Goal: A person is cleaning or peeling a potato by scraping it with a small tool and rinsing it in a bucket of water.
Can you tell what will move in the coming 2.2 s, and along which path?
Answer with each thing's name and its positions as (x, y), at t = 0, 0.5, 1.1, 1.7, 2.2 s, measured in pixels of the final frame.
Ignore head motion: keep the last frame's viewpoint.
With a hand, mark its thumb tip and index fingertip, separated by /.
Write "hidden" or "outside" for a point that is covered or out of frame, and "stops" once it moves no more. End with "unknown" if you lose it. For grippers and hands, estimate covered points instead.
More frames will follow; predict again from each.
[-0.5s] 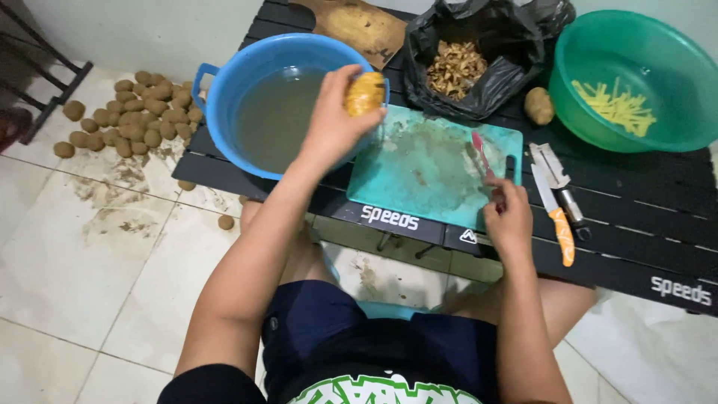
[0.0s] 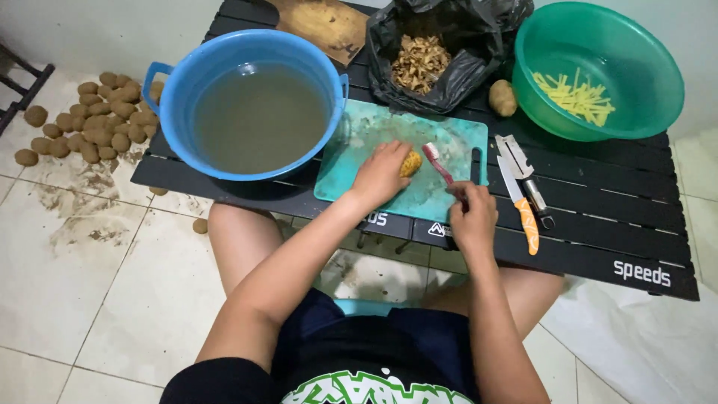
left hand: (408, 185)/(410, 149) (380, 133)/(378, 131) (383, 163)/(393, 144) (287, 174)/(282, 171) (279, 153)/(280, 154)
right hand: (459, 206)/(451, 190) (473, 203)/(470, 191) (480, 209)/(475, 199) stops

